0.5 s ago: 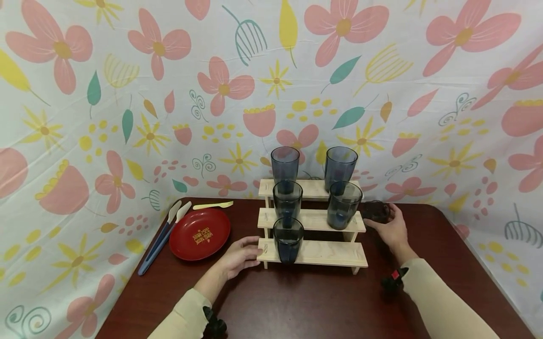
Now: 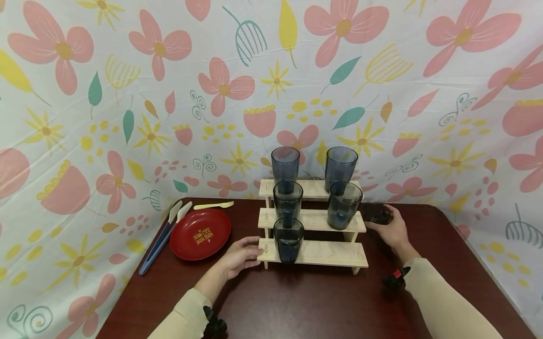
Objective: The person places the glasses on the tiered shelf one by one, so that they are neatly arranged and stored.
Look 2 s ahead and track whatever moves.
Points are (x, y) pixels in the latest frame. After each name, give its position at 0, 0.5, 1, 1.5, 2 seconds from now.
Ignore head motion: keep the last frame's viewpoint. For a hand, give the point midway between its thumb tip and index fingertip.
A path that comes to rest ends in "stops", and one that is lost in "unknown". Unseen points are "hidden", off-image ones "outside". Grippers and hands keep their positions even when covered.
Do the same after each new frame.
small dark gray glass: (377, 215) (381, 219) (391, 228) (385, 241) (359, 247)
right hand: (386, 214) (389, 217) (399, 224) (393, 237) (367, 245)

